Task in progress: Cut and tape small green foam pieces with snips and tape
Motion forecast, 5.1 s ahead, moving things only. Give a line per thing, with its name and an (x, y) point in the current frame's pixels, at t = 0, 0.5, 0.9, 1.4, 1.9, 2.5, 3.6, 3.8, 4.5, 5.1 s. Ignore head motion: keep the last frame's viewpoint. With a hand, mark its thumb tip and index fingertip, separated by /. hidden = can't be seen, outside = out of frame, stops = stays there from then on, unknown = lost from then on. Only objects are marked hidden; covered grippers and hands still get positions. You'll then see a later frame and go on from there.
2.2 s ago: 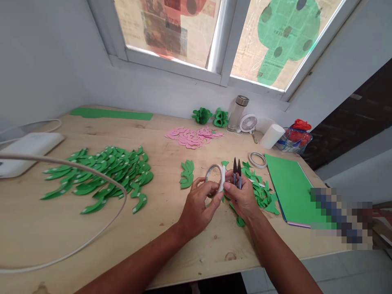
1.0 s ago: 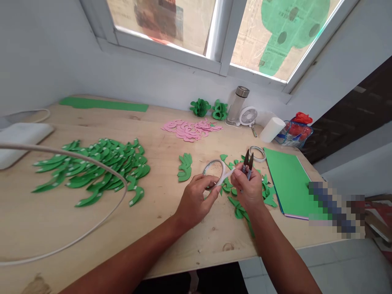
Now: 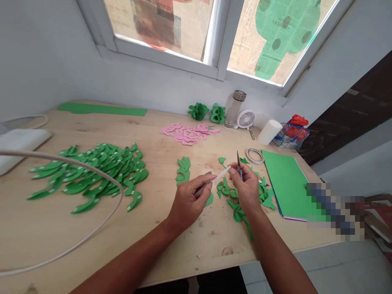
white tape roll: (204, 186) (198, 184) stops
dark thread snips: (239, 167) (230, 173) (229, 175) (226, 170) (226, 168) (225, 167) (224, 170) (224, 170) (226, 169) (224, 172)
left hand: (211, 185)/(217, 179) (207, 180)/(211, 177) (206, 179)/(210, 176) (206, 178)/(209, 174) (205, 179)/(207, 175) (204, 179)/(207, 175) (206, 180)/(208, 176) stops
right hand: (231, 168)/(230, 169) (234, 168)/(222, 176) (231, 170)/(219, 179) (230, 170)/(218, 180) (230, 170)/(220, 181) (227, 172)/(220, 179) (226, 174)/(217, 180) stops

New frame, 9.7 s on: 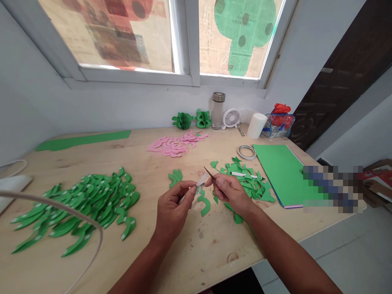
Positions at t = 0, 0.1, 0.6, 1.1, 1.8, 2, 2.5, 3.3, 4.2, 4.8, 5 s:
right hand: (216, 178)/(207, 188) (217, 178)/(207, 188) (216, 178)/(206, 189) (216, 179)/(206, 190) (215, 180)/(205, 189) (216, 179)/(205, 188) (216, 179)/(205, 189) (211, 185)/(203, 190) (210, 188)/(203, 187) stops

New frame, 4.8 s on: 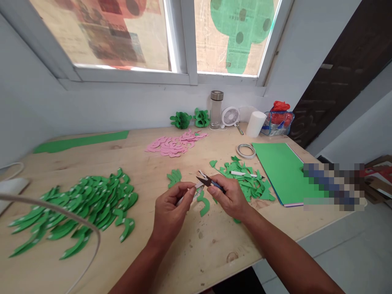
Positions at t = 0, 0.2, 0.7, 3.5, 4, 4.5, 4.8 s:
dark thread snips: (208, 181) (208, 181) (209, 180) (219, 174) (218, 174) (220, 175) (215, 177)
right hand: (208, 189)/(202, 185) (208, 189)/(203, 184) (207, 188)/(203, 181) (221, 182)/(216, 176) (220, 183)/(216, 178) (221, 182)/(215, 177) (214, 183)/(212, 177)

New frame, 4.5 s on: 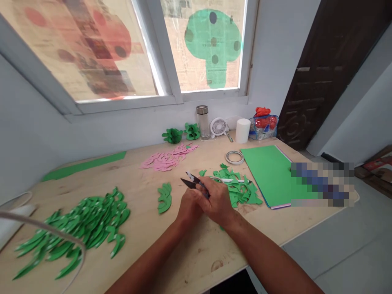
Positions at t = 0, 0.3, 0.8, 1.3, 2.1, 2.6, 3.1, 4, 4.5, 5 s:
dark thread snips: (195, 184) (192, 186) (190, 190) (188, 195) (187, 200) (186, 201) (186, 201) (186, 199) (194, 189) (193, 189)
left hand: (209, 191)/(209, 195) (184, 198)/(185, 198) (167, 198)/(168, 197) (168, 199)/(170, 197) (173, 204)/(179, 200) (173, 204)/(180, 199) (173, 204)/(178, 203) (173, 201)/(174, 205) (180, 206)/(182, 210) (182, 210)/(185, 212)
right hand: (192, 190)/(193, 186) (188, 192)/(191, 186) (187, 196)/(193, 190) (187, 201)/(192, 196) (184, 207)/(192, 202) (184, 208)/(191, 203) (184, 208)/(192, 203) (185, 206)/(193, 202) (192, 194)/(201, 191) (191, 195)/(199, 191)

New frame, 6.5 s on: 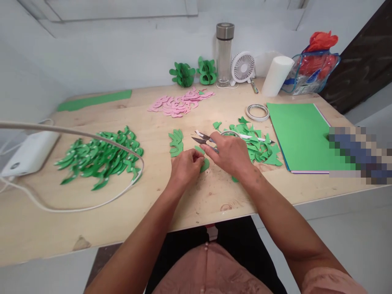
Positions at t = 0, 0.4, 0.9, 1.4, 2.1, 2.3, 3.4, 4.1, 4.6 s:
dark thread snips: (204, 140) (204, 140) (203, 140) (205, 140) (202, 145) (200, 148) (198, 151) (210, 138) (209, 138)
left hand: (201, 161)/(202, 163) (200, 160)/(203, 163) (200, 160)/(202, 164) (200, 159)/(203, 163) (184, 139)/(186, 141) (186, 141)/(188, 142) (189, 144)/(188, 147) (191, 147)/(190, 150) (196, 145)/(197, 150)
right hand: (203, 146)/(211, 141) (203, 145)/(211, 140) (202, 145)/(211, 140) (203, 145)/(212, 141) (201, 151)/(209, 149) (200, 154)/(208, 152) (199, 157)/(207, 154) (208, 143)/(217, 143) (208, 143)/(217, 142)

